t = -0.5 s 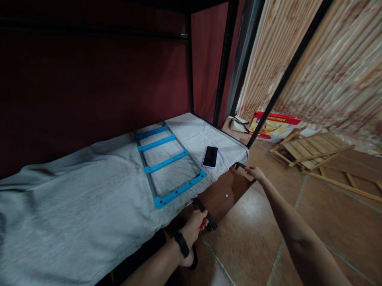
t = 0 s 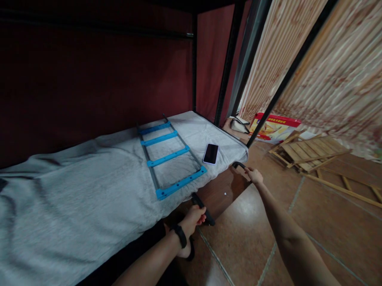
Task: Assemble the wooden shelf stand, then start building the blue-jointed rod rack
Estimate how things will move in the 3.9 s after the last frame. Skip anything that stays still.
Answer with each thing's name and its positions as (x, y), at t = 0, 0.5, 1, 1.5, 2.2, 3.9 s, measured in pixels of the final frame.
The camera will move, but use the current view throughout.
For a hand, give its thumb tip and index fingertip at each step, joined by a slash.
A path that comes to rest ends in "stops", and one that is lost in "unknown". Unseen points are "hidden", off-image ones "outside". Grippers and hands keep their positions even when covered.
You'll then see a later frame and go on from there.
right hand: (245, 169)/(245, 172) (247, 170)/(250, 168) (245, 175)/(251, 170) (241, 172)/(246, 165) (157, 191)/(159, 185) (113, 157)/(120, 149)

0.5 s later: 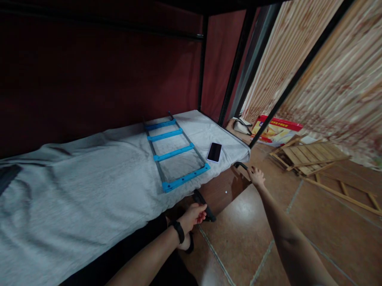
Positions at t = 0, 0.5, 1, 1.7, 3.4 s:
right hand: (249, 169)/(251, 167) (247, 173)/(253, 169) (243, 170)/(248, 164) (163, 184)/(165, 178) (119, 150)/(126, 143)

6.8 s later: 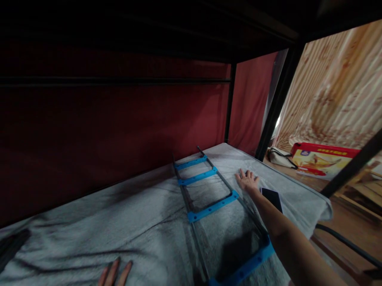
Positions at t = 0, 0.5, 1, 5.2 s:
ladder-like rod frame with blue joints: (211, 203) (211, 203) (217, 203) outside
right hand: (238, 175)/(242, 171) (240, 174)/(242, 170) (208, 203)/(206, 195) outside

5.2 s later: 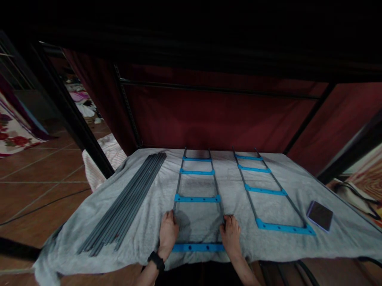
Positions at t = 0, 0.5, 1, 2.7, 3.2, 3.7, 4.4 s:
left hand: (170, 221)/(173, 212) (168, 220)/(170, 211) (166, 221)/(168, 213) (159, 212)/(159, 209) unknown
right hand: (224, 225)/(223, 220) (220, 223)/(220, 217) (219, 223)/(218, 216) (241, 225)/(236, 214) (236, 226)/(233, 215) (235, 228)/(232, 218) (214, 207)/(209, 205)

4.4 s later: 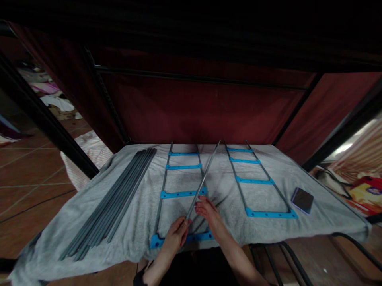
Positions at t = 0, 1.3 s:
right hand: (204, 201)/(199, 199) (227, 156)/(229, 166)

